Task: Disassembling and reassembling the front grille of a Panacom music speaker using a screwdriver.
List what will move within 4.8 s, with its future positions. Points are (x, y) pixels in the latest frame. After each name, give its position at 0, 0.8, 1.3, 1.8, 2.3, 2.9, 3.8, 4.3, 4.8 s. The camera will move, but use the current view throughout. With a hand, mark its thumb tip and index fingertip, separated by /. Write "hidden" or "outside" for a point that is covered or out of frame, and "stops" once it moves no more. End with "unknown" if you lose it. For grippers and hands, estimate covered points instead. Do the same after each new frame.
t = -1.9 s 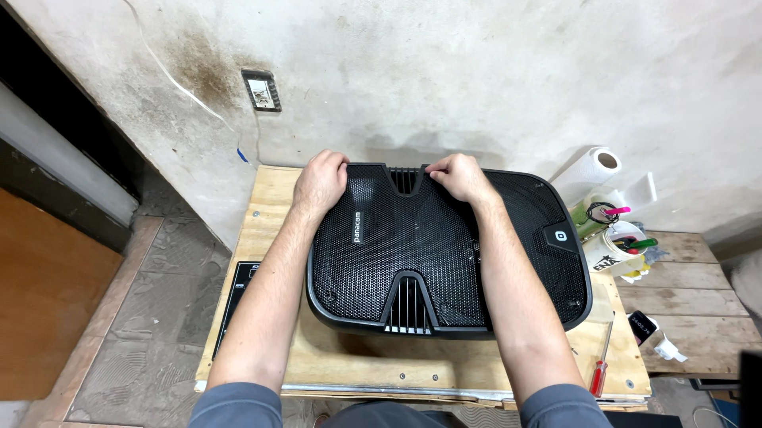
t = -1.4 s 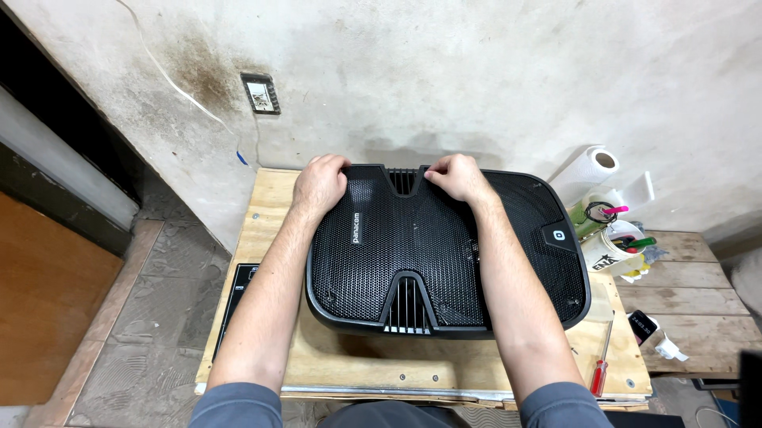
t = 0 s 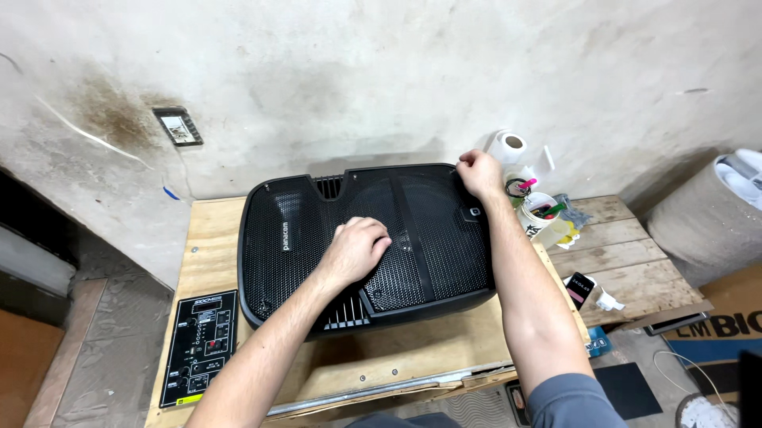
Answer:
left hand: (388, 242)/(388, 240) (386, 248)/(389, 248) (397, 312)/(392, 297) (388, 313)/(391, 307) (386, 293)/(381, 292) (381, 288)/(381, 288) stops
right hand: (462, 161)/(460, 158) (449, 173)/(452, 173) (450, 172)/(454, 171) (435, 177)/(444, 170) (389, 300)/(388, 290) (393, 304)/(387, 301) (389, 301)/(383, 301) stops

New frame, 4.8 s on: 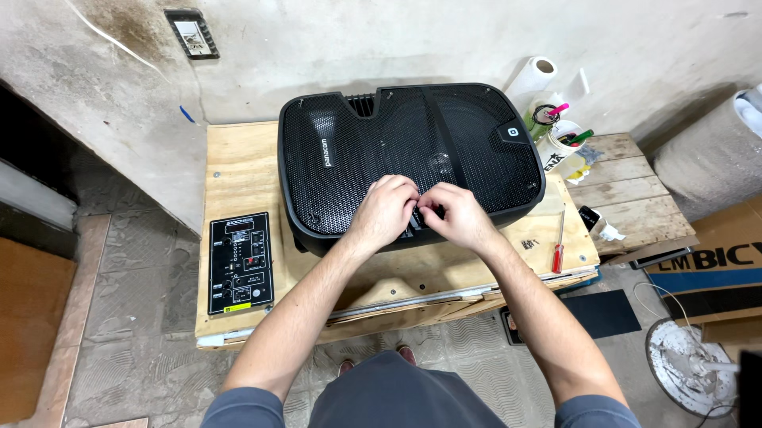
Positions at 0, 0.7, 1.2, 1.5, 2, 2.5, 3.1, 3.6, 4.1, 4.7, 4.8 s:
red-handled screwdriver: (558, 244) (558, 244) (558, 244) (558, 244) (558, 244) (558, 244) (558, 244) (558, 244) (552, 234) (602, 231) (594, 207)
left hand: (414, 200)/(415, 200) (319, 111)/(306, 91) (317, 113)/(304, 100) (318, 115)/(306, 97) (332, 121)/(322, 104) (394, 178)/(394, 170) (493, 242)/(495, 237) (569, 255)/(570, 251) (555, 269)/(553, 261) (627, 222)/(619, 219) (627, 195)/(624, 190)
right hand: (425, 211)/(422, 209) (422, 209)/(425, 205) (422, 210)/(422, 206) (421, 213)/(423, 209) (426, 215)/(423, 210) (433, 218)/(428, 203) (480, 235)/(480, 229) (576, 258)/(576, 254) (572, 272)/(571, 261) (578, 228)/(577, 225) (571, 218)/(569, 213)

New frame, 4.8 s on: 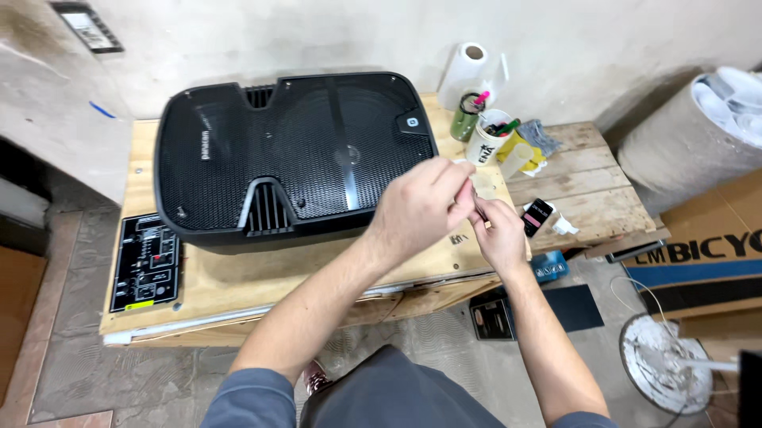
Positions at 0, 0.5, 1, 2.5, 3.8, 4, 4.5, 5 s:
red-handled screwdriver: (474, 197) (301, 139) (297, 124) (286, 134) (292, 136) (292, 131) (288, 134) (307, 129)
left hand: (468, 183)/(468, 178) (287, 84)/(296, 69) (294, 104)/(296, 78) (288, 111)/(280, 88) (279, 107)/(283, 96) (280, 111)/(282, 89) (280, 109)/(280, 95) (310, 125)/(298, 94)
right hand: (473, 210)/(469, 204) (300, 180)/(298, 179) (292, 184)/(294, 186) (298, 192)/(293, 190) (298, 194)/(292, 189) (298, 193)/(291, 188) (297, 195)/(290, 190) (303, 195)/(297, 189)

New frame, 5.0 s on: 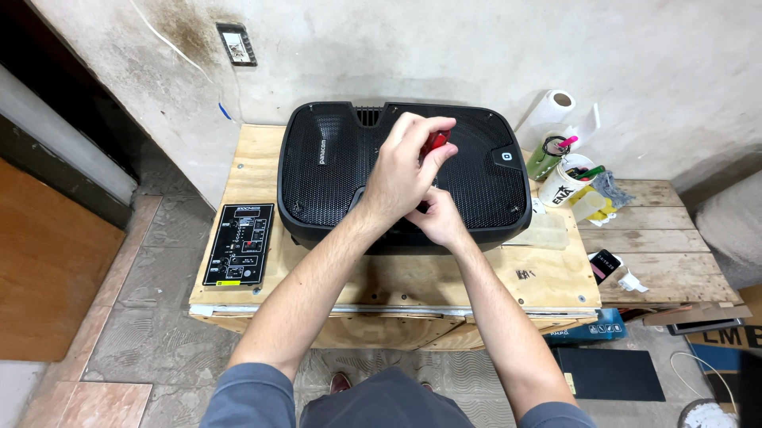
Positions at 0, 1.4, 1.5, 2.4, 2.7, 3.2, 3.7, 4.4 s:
red-handled screwdriver: (430, 150) (407, 156) (410, 159) (407, 163) stops
left hand: (453, 146)/(450, 119) (408, 190)/(410, 183) (407, 198)/(410, 190) (409, 203)/(413, 199) (408, 203)/(414, 198) (409, 204)/(412, 202) stops
right hand: (402, 208)/(399, 202) (410, 136)/(396, 128) (417, 136)/(398, 131) (405, 144)/(399, 130) (402, 142)/(424, 130) (398, 144)/(419, 129) (402, 151)/(405, 122) (406, 144)/(423, 128)

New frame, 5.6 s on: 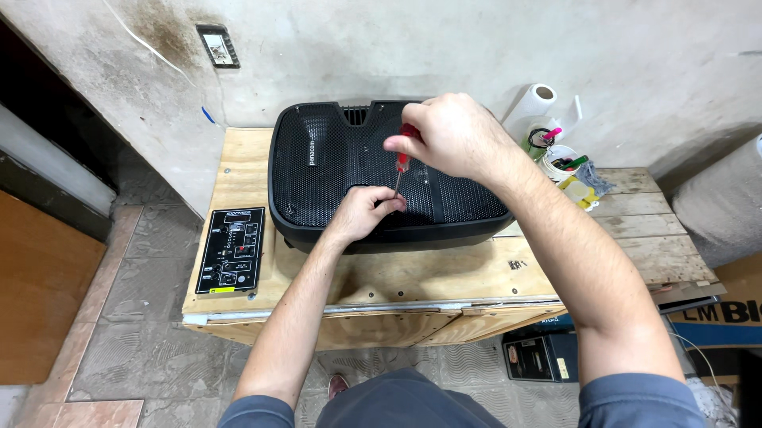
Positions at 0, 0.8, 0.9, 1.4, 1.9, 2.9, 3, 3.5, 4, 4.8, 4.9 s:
red-handled screwdriver: (401, 164) (403, 164) (405, 165) (404, 167) (397, 185) hidden hidden (430, 133) (384, 126) (295, 114) (285, 114)
left hand: (403, 202)/(406, 200) (404, 202)/(407, 201) (404, 204)/(406, 200) (404, 204)/(402, 201) (400, 202)/(397, 203) (402, 204)/(400, 204) (402, 205)/(400, 205) (403, 204)/(400, 206) (405, 202)/(403, 204) (311, 185)/(308, 181) (295, 189)/(294, 178)
right hand: (395, 145)/(406, 131) (399, 156)/(396, 140) (401, 151)/(409, 137) (407, 155)/(420, 140) (398, 142)/(403, 138) (405, 151)/(426, 156) (406, 153)/(427, 157) (409, 152)/(426, 156) (419, 158)/(429, 158) (268, 108)/(270, 81) (263, 94)/(270, 71)

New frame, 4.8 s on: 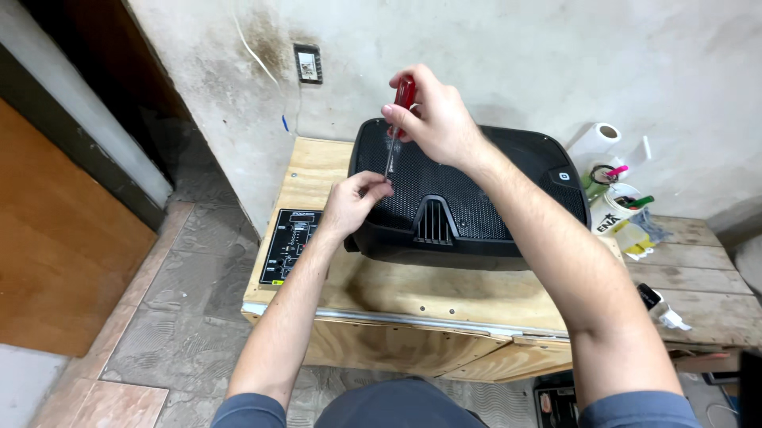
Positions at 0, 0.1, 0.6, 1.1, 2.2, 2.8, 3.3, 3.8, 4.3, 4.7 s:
red-handled screwdriver: (396, 124) (395, 121) (380, 134) (376, 142) (377, 142) (384, 145) (382, 150) (382, 147) (377, 149) (372, 148)
left hand: (393, 191)/(389, 188) (376, 193)/(375, 184) (372, 213)/(372, 207) (371, 213)/(372, 208) (367, 213)/(371, 208) (372, 215)/(372, 210) (369, 214)/(369, 208) (368, 214)/(367, 209) (365, 214)/(366, 208) (385, 196)/(376, 187)
right hand: (384, 114)/(390, 91) (381, 102)/(388, 84) (370, 113)/(376, 96) (365, 123)/(371, 106) (367, 132)/(375, 110) (376, 135)/(382, 113) (377, 139)/(381, 118) (375, 136)/(380, 115) (366, 142)/(376, 119) (359, 145)/(378, 123)

